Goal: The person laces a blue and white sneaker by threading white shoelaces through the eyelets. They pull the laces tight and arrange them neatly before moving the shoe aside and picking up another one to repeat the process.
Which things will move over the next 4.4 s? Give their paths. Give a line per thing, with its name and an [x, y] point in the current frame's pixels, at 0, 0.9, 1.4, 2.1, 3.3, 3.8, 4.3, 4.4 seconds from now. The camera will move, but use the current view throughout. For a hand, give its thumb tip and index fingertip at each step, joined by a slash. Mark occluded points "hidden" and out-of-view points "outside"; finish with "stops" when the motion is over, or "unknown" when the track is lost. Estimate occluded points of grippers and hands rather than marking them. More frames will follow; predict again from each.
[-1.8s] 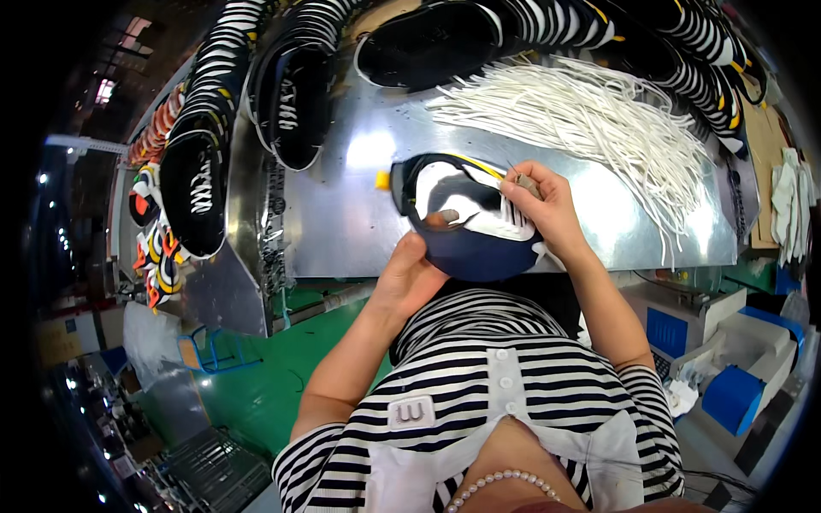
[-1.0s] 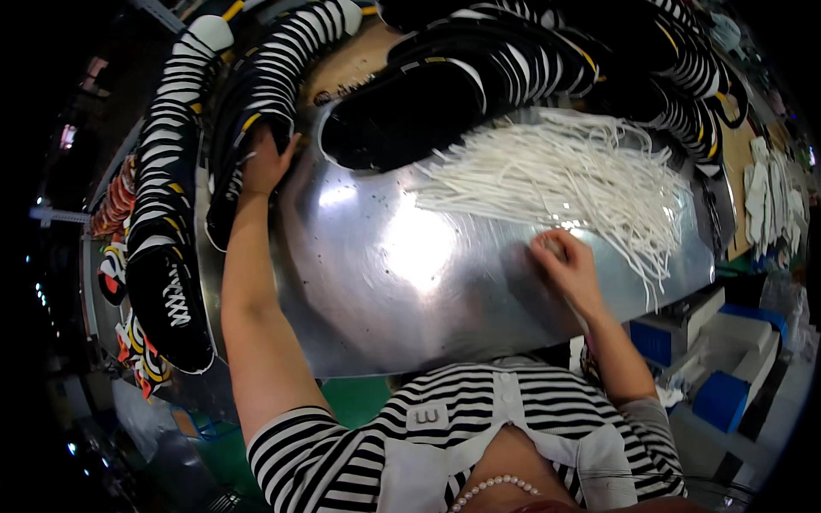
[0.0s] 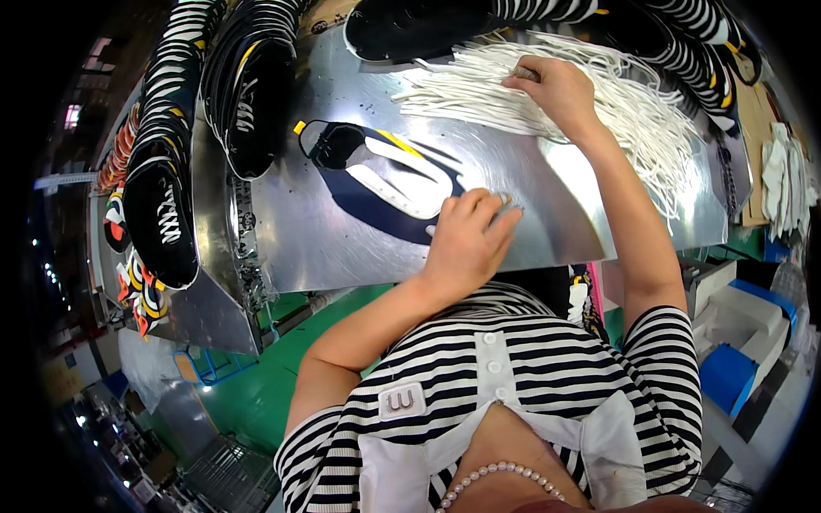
navy and white sneaker upper: [389, 181] [492, 224] [492, 224] [492, 224] [429, 221] [447, 181] [440, 180] [442, 185]
white shoelace: [520, 85] [390, 179] [485, 116] [560, 101] [455, 208] [481, 182] [479, 198] [481, 202]
lacing awl with gray wrapped handle: [526, 74] [445, 160] [518, 113] [656, 147] [462, 175] [509, 190] [505, 203] [506, 209]
left hand: [505, 237]/[517, 214] [365, 215]/[372, 192] [472, 153]/[478, 131] [495, 84]/[485, 87] [382, 163]/[382, 185] [433, 145]/[463, 158] [452, 160]/[470, 175] [461, 169]/[472, 176]
right hand: [508, 81]/[521, 80] [442, 173]/[435, 148] [508, 117]/[520, 104] [631, 147]/[627, 150] [442, 168]/[438, 177] [484, 186]/[477, 187] [482, 200]/[479, 201] [481, 206]/[481, 209]

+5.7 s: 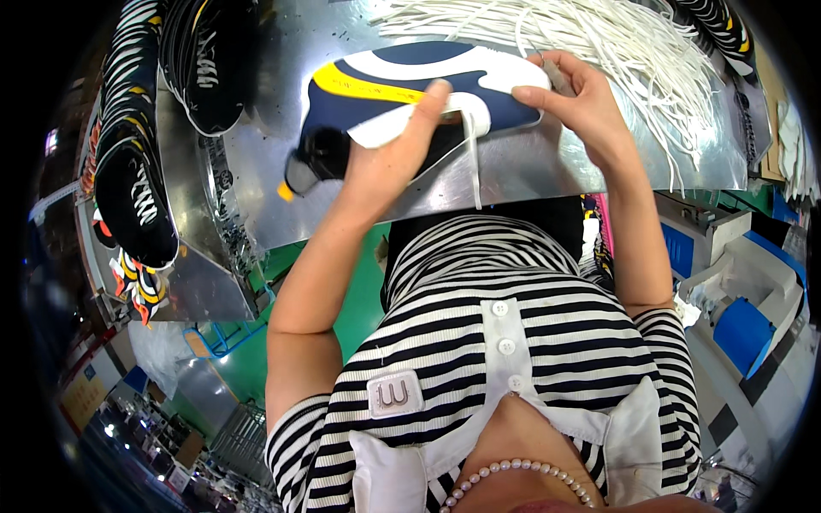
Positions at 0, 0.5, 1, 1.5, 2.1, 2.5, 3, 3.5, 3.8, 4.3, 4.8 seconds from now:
navy and white sneaker upper: [417, 105] [423, 99] [418, 108] [418, 121] [427, 112] [426, 113] [435, 124] [431, 118] [424, 129] [434, 138] [468, 110]
white shoelace: [471, 151] [480, 126] [523, 159] [486, 115] [506, 119] [506, 116] [499, 123] [490, 173] [484, 170] [490, 185] [318, 100]
lacing awl with gray wrapped handle: [557, 77] [508, 130] [583, 206] [503, 60] [550, 138] [528, 139] [550, 121] [572, 103] [564, 110] [564, 118] [609, 108]
left hand: [440, 87]/[440, 92] [454, 136]/[445, 117] [437, 133]/[429, 114] [474, 126]/[458, 118] [465, 105]/[456, 100] [467, 108]/[455, 101] [466, 132]/[474, 117] [450, 136]/[449, 151] [466, 138]/[460, 141] [478, 135]/[470, 128] [171, 148]/[168, 148]
right hand: [512, 93]/[522, 64] [474, 130]/[484, 131] [557, 220]/[555, 208] [469, 67]/[476, 54] [529, 133]/[536, 115] [505, 131]/[512, 113] [490, 138]/[499, 112] [527, 116]/[553, 90] [523, 113]/[545, 100] [532, 118]/[544, 111] [579, 108]/[590, 105]

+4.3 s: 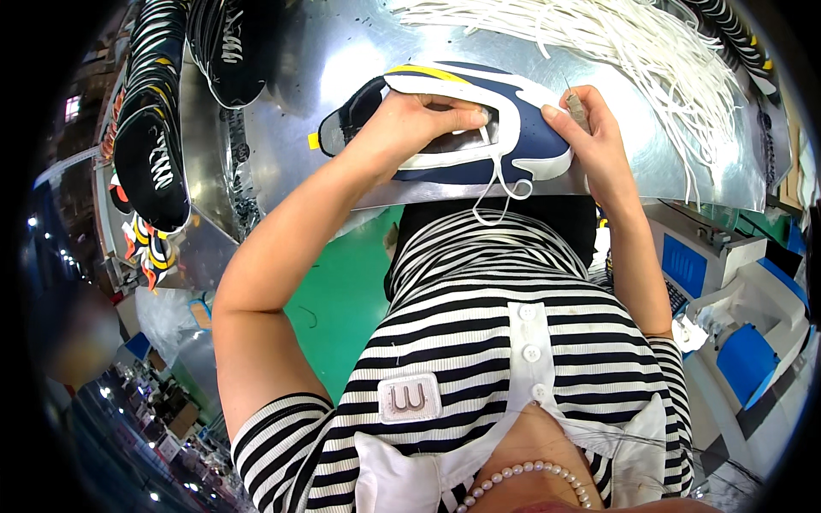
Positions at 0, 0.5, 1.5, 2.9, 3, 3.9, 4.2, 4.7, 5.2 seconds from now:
navy and white sneaker upper: [446, 124] [484, 100] [475, 108] [482, 105] [484, 104] [480, 110] [478, 106] [481, 103] [468, 115]
white shoelace: [498, 173] [336, 82] [516, 103] [518, 124] [525, 125] [498, 90] [537, 115] [523, 108] [529, 132]
lacing awl with gray wrapped handle: [577, 112] [623, 104] [571, 88] hidden hidden hidden [571, 116] [540, 146] [575, 132]
left hand: [487, 121]/[481, 115] [189, 118]/[186, 118] [492, 74]/[493, 101] [508, 97]/[501, 106] [509, 94]/[501, 91] [361, 127]/[354, 108] [496, 129]/[484, 112] [501, 131]/[477, 112] [493, 153]/[481, 130]
right hand: [544, 109]/[558, 104] [593, 103]/[604, 101] [545, 81]/[542, 69] [529, 98]/[531, 98] [575, 76]/[565, 69] [550, 66]/[552, 61] [566, 89]/[562, 75] [527, 142]/[536, 133] [539, 145]/[539, 130]

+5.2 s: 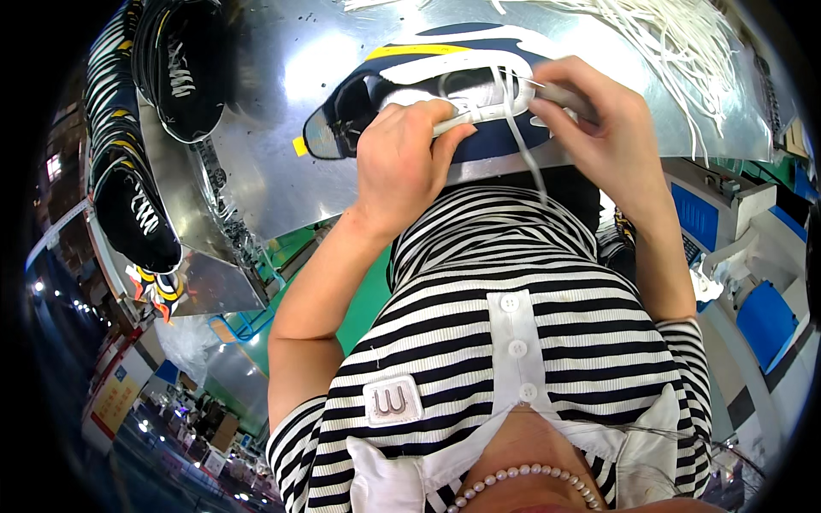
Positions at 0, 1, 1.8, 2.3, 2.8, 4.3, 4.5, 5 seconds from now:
navy and white sneaker upper: [436, 95] [431, 119] [416, 96] [452, 84] [451, 65] [450, 63] [453, 58] [454, 73]
white shoelace: [509, 103] [496, 116] [490, 137] [506, 79] [512, 84] [521, 56] [512, 50] [503, 82]
lacing awl with gray wrapped handle: [562, 97] [483, 61] [454, 54] [560, 77] hidden [561, 84] [544, 104] [600, 133]
left hand: [473, 132]/[452, 110] [466, 104]/[423, 65] [459, 105]/[437, 57] [431, 71]/[426, 36] [481, 90]/[470, 69] [494, 84]/[467, 62] [496, 85]/[469, 68] [484, 115]/[476, 109]
right hand: [521, 117]/[520, 99] [456, 81]/[446, 57] [468, 87]/[479, 73] [533, 76]/[544, 63] [537, 185]/[535, 175] [544, 84]/[552, 71] [538, 101]/[548, 92] [572, 111]/[582, 97]

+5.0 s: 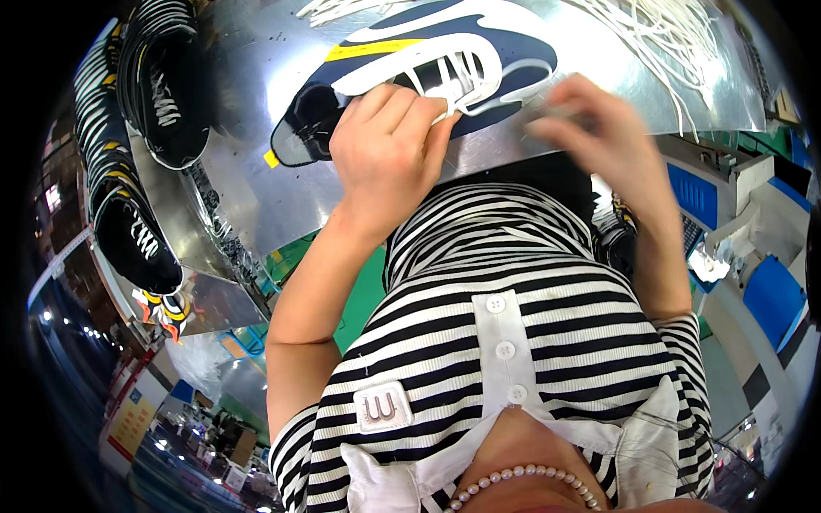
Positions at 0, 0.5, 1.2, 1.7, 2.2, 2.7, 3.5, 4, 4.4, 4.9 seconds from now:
navy and white sneaker upper: [417, 77] [404, 99] [393, 107] [389, 108] [387, 100] [401, 99] [403, 81] [399, 87] [398, 88] [405, 91]
white shoelace: [467, 80] [437, 100] [427, 94] [432, 99] [425, 106] [430, 89] [429, 65] [423, 65] [428, 64] [435, 70]
lacing awl with gray wrapped handle: [575, 118] [466, 73] [461, 33] [475, 72] [497, 54] [523, 34] [523, 141] [477, 80] [475, 114] [458, 114]
left hand: [453, 114]/[442, 110] [449, 124]/[445, 117] [413, 80]/[358, 53] [414, 84]/[376, 61] [414, 93]/[388, 61] [421, 95]/[397, 52] [408, 87]/[372, 46] [411, 113]/[393, 94] [419, 110]/[395, 92] [430, 120]/[422, 98]
right hand: [543, 100]/[552, 84] [457, 91]/[446, 70] [425, 58]/[423, 44] [456, 74]/[460, 59] [422, 71]/[435, 59] [484, 43]/[477, 22] [481, 135]/[471, 117] [427, 93]/[436, 94] [463, 117]/[473, 107] [460, 111]/[469, 108]

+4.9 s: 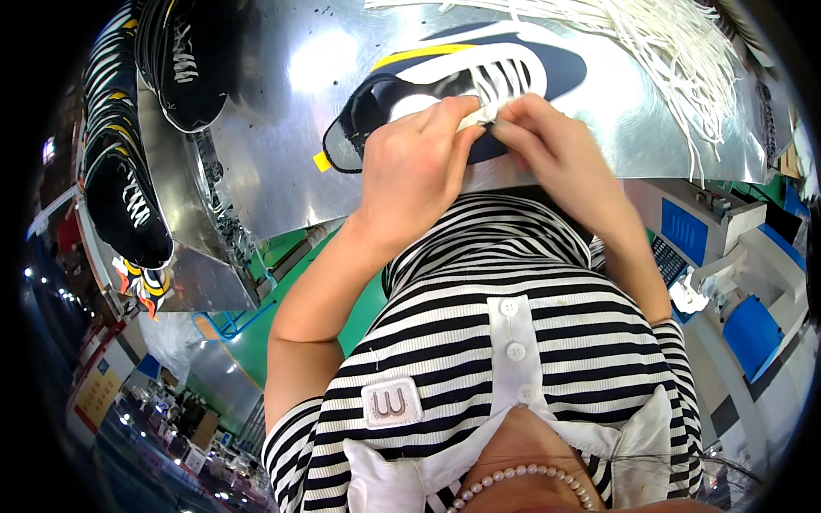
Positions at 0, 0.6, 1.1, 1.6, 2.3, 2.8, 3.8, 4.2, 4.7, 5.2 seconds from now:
navy and white sneaker upper: [455, 95] [452, 111] [464, 90] [461, 82] [207, 64] [214, 61] stops
navy and white sneaker upper: hidden hidden hidden outside outside outside [331, 12] [392, 38] [387, 115] [402, 134]
white shoelace: [498, 83] [503, 102] [515, 83] [524, 73] [204, 71] stops
white shoelace: hidden hidden hidden hidden [475, 3] [546, 17] [735, 37] [712, 116] [556, 203] [518, 147]
lacing awl with gray wrapped handle: [503, 128] [534, 67] [566, 62] [560, 57] [541, 69] [521, 84] hidden hidden [581, 130] [517, 76]
left hand: [477, 129]/[474, 106] [466, 140]/[449, 99] [430, 122]/[419, 92] [385, 116]/[412, 85] outside/[224, 1] unknown
right hand: [506, 126]/[512, 125] [506, 72]/[509, 64] [540, 59]/[540, 51] [532, 60]/[537, 54] [481, 6]/outside [488, 93]/[478, 77] unknown

